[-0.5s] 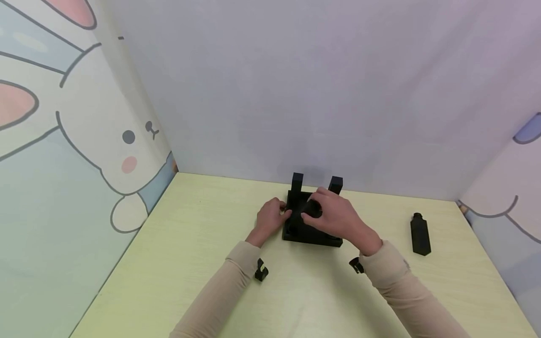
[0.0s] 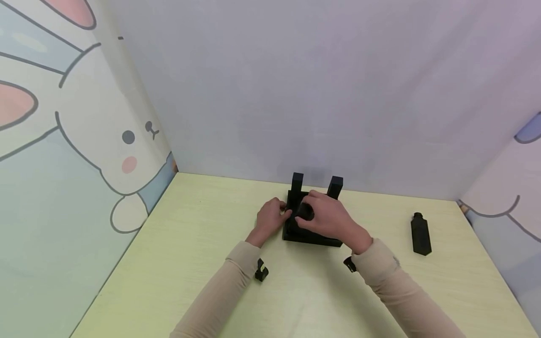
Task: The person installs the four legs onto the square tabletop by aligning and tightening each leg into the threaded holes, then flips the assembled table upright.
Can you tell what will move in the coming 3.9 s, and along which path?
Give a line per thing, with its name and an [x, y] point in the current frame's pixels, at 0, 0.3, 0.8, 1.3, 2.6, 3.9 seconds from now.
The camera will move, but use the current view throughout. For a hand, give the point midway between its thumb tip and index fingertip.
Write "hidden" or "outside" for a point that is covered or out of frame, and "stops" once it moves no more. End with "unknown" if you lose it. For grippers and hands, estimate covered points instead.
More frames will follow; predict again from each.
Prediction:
right hand: [301, 216] [296, 215] [296, 217] [305, 223] [341, 216] [341, 222]

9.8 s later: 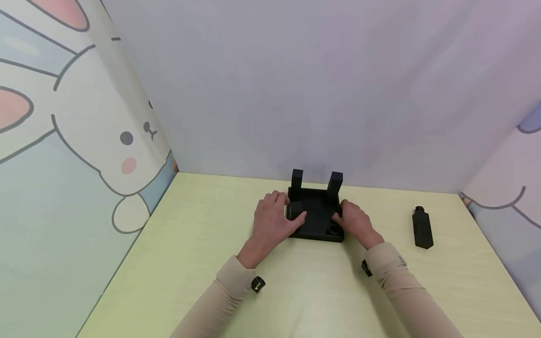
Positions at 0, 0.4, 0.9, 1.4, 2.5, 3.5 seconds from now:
left hand: [296, 213] [298, 211] [297, 211] [297, 213] [282, 199] [289, 206]

